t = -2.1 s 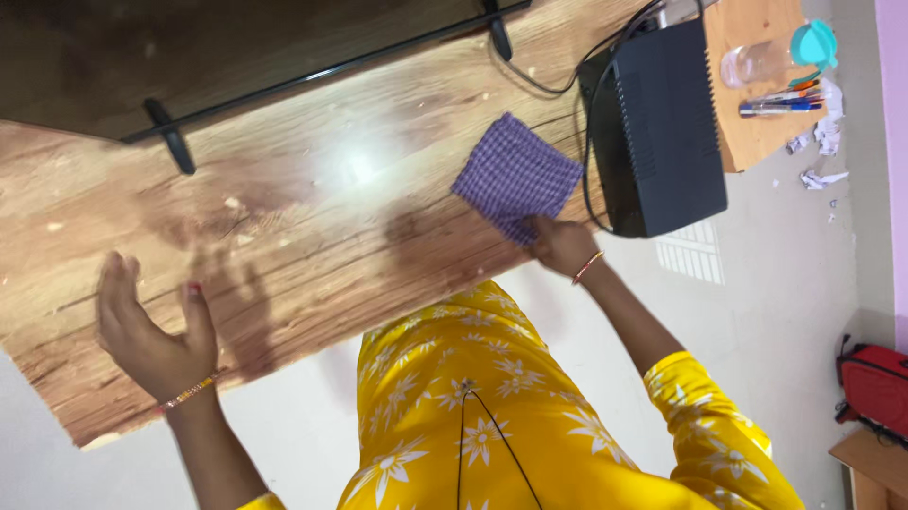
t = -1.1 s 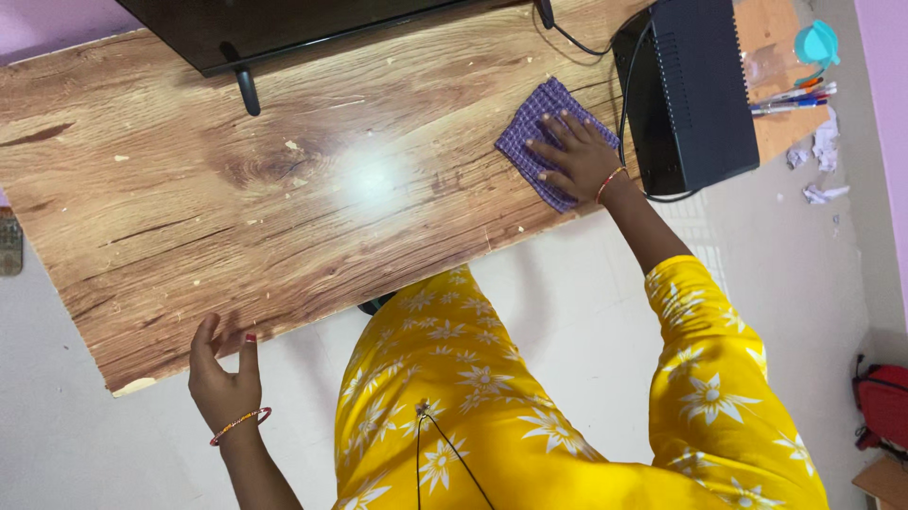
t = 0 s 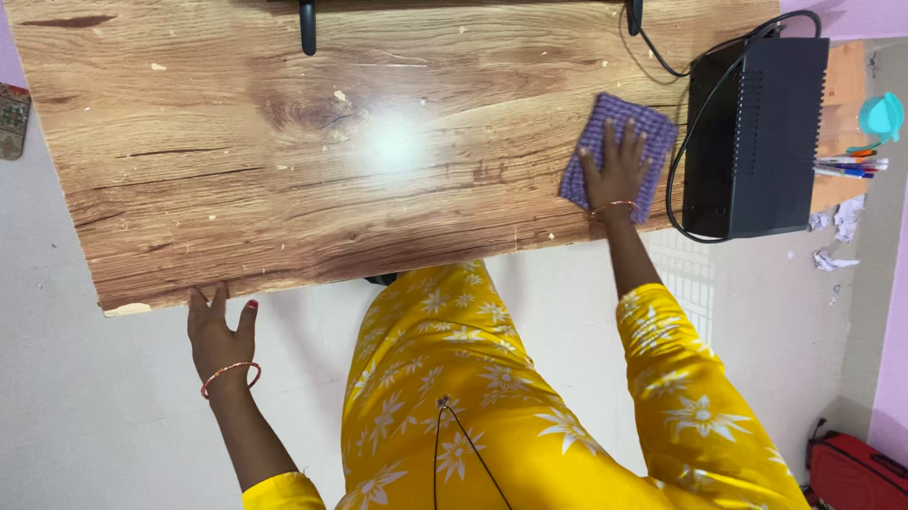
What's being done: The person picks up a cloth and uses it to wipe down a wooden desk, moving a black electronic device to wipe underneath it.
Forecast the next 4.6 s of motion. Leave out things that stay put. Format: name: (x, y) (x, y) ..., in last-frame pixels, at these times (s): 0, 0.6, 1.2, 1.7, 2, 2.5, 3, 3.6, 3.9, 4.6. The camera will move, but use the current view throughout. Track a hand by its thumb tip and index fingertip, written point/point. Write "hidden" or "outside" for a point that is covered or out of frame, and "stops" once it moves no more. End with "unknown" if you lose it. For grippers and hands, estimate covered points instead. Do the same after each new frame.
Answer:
purple checkered cloth: (619, 156) (335, 259) (618, 132) (302, 266) (553, 189) (435, 53) (335, 56) (288, 112) (179, 84) outside
left hand: (257, 301)/(222, 280) (259, 293)/(235, 286) (254, 300)/(229, 269) (242, 308)/(222, 275) (251, 303)/(216, 270) (245, 299)/(213, 271) (101, 255)/(34, 235) (75, 250)/(24, 227) (69, 254)/(39, 222) (66, 258)/(34, 226)
right hand: (581, 146)/(609, 117) (326, 313)/(291, 294) (590, 99)/(625, 87) (299, 318)/(263, 305) (523, 187)/(533, 153) (386, 34)/(413, 3) (287, 64)/(302, 19) (213, 153)/(256, 98) (132, 154)/(152, 83) (71, 3)/outside

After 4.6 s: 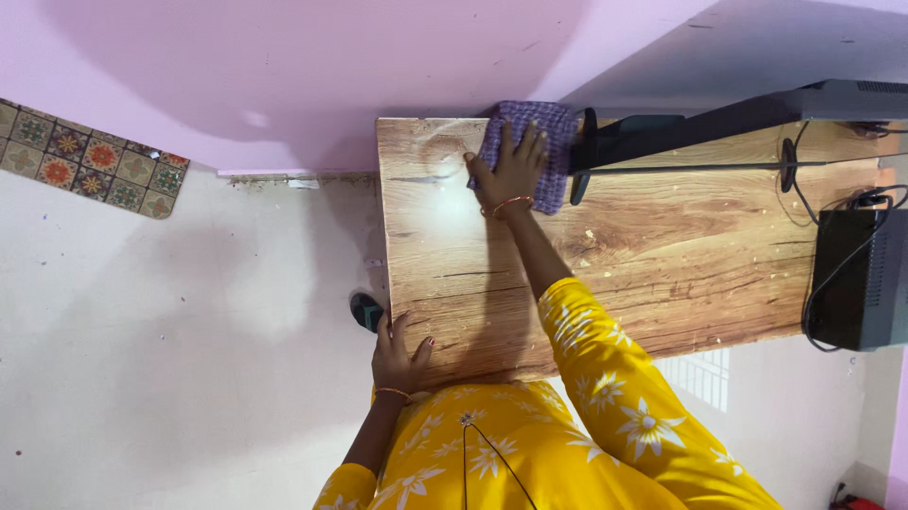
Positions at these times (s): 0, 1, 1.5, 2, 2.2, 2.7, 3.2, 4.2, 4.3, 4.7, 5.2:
purple checkered cloth: (524, 154) (424, 159) (466, 307) (472, 179) (444, 286) (531, 169) (448, 207) (646, 304) (577, 296) (447, 288) (693, 320)
left hand: (431, 340)/(405, 313) (433, 340)/(400, 311) (440, 356)/(425, 323) (441, 350)/(411, 320) (443, 348)/(419, 323) (443, 351)/(426, 317) (441, 351)/(400, 319) (408, 340)/(407, 315) (405, 335)/(400, 310) (391, 309)/(367, 290) (452, 329)/(417, 290)
right hand: (468, 156)/(510, 121) (393, 215)/(384, 173) (476, 354)/(450, 337) (427, 214)/(436, 173) (438, 340)/(418, 310) (488, 203)/(499, 164) (413, 251)/(412, 209) (609, 298)/(635, 280) (539, 310)/(554, 282) (434, 329)/(420, 304) (660, 311)/(684, 295)

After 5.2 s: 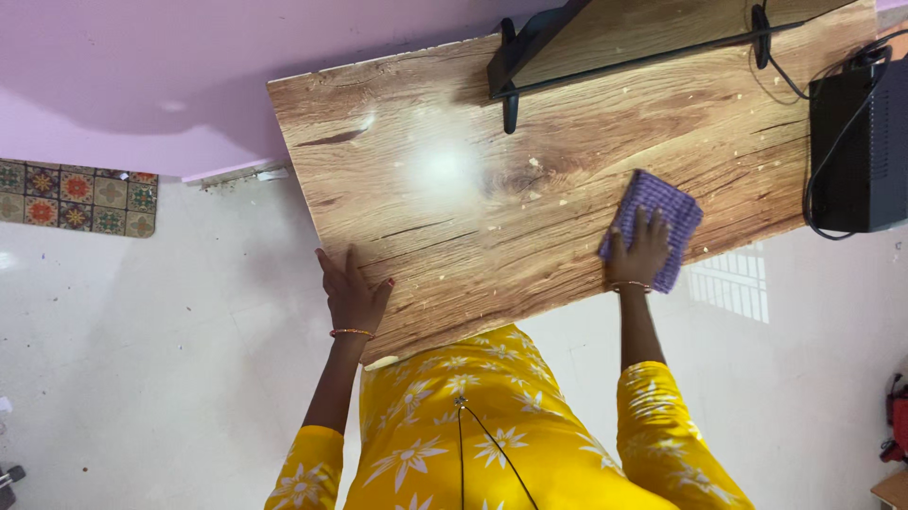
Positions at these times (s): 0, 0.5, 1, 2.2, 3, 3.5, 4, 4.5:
purple checkered cloth: (653, 229) (601, 142) (484, 213) (341, 174) (400, 337) (645, 253) (469, 293) (683, 250)
left hand: (392, 283)/(345, 248) (394, 284)/(350, 246) (393, 286)/(350, 247) (297, 334)/(280, 312) (337, 333)/(331, 318) (388, 331)/(354, 315) (382, 342)/(350, 325) (387, 325)/(354, 314)
right hand: (615, 227)/(642, 205) (555, 154)/(578, 123) (447, 256)/(452, 218) (333, 235)/(316, 196) (400, 397)/(381, 373) (617, 268)/(633, 241) (439, 337)/(427, 295) (646, 258)/(668, 226)

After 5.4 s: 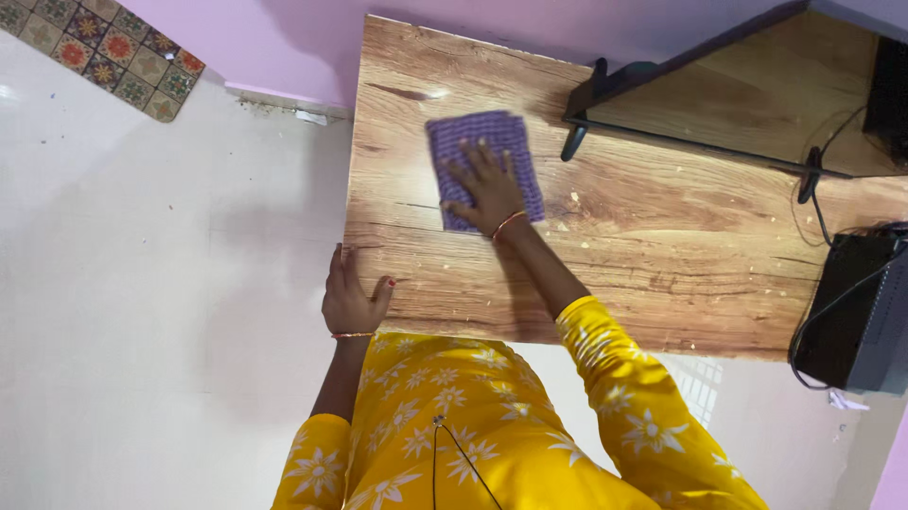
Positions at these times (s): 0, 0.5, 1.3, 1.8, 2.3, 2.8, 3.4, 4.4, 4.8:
purple checkered cloth: (484, 170) (403, 207) (460, 236) (688, 195) (717, 256) (545, 301) (704, 247) (439, 54) (389, 266)
left hand: (393, 277)/(350, 247) (387, 281)/(346, 252) (383, 279)/(361, 252) (367, 260)/(338, 251) (371, 254)/(341, 247) (386, 262)/(356, 255) (377, 269)/(346, 257) (368, 289)/(323, 278) (389, 317)/(325, 273)
right hand: (445, 209)/(447, 163) (372, 263)/(358, 220) (430, 287)/(420, 246) (642, 210)/(652, 176) (670, 247)/(700, 226) (542, 362)/(521, 333) (669, 225)/(702, 211) (390, 88)/(384, 42) (383, 321)/(355, 302)

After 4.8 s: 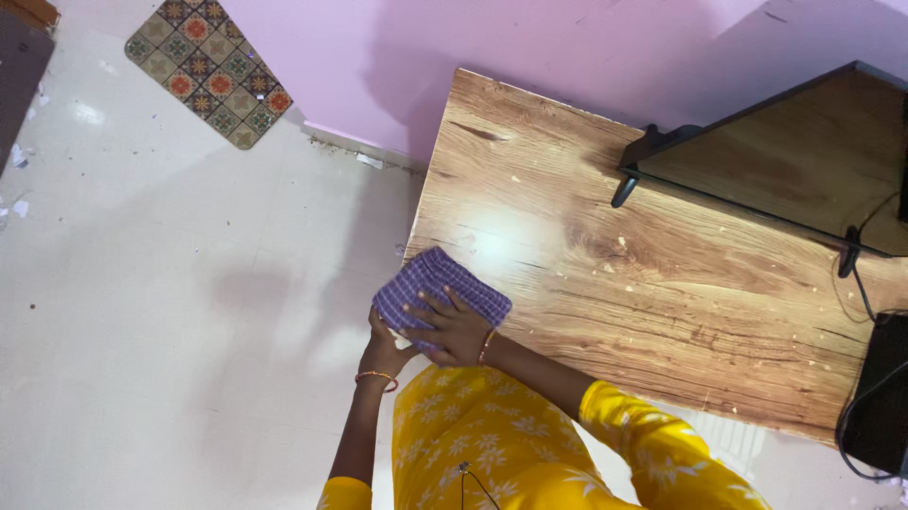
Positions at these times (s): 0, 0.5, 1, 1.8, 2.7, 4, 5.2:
purple checkered cloth: (438, 300) (580, 147) (495, 276) (763, 343) (712, 251) (802, 290) (592, 350)
left hand: (430, 351)/(375, 300) (428, 351)/(373, 303) (425, 348)/(373, 302) (432, 327)/(391, 301) (520, 289)/(480, 274) (520, 292)/(482, 283) (512, 305)/(473, 286)
right hand: (425, 353)/(401, 331) (527, 136)/(555, 106) (479, 323)/(463, 294) (722, 335)/(745, 316) (676, 273)/(680, 243) (752, 270)/(791, 256) (571, 398)/(561, 372)

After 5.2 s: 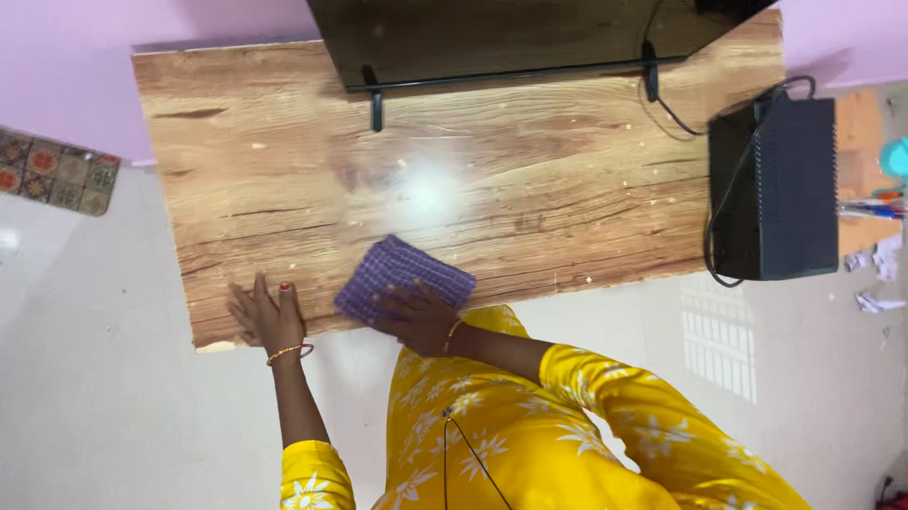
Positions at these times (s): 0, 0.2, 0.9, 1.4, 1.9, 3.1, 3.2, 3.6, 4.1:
purple checkered cloth: (403, 286) (310, 300) (524, 200) (214, 83) (336, 220) (214, 126) (218, 49) (193, 28) (225, 220)
left hand: (288, 282)/(250, 278) (284, 319)/(258, 308) (325, 432)/(297, 445) (342, 400)/(332, 400) (409, 401)/(401, 398) (323, 414)/(320, 412) (308, 416)/(304, 416) (335, 376)/(333, 377) (316, 321)/(319, 323)
right hand: (399, 340)/(373, 322) (326, 349)/(293, 340) (487, 210)/(500, 178) (205, 123)/(179, 92) (370, 251)/(342, 253) (222, 158)/(202, 137) (210, 82)/(191, 52) (164, 63)/(149, 19) (228, 238)/(223, 237)

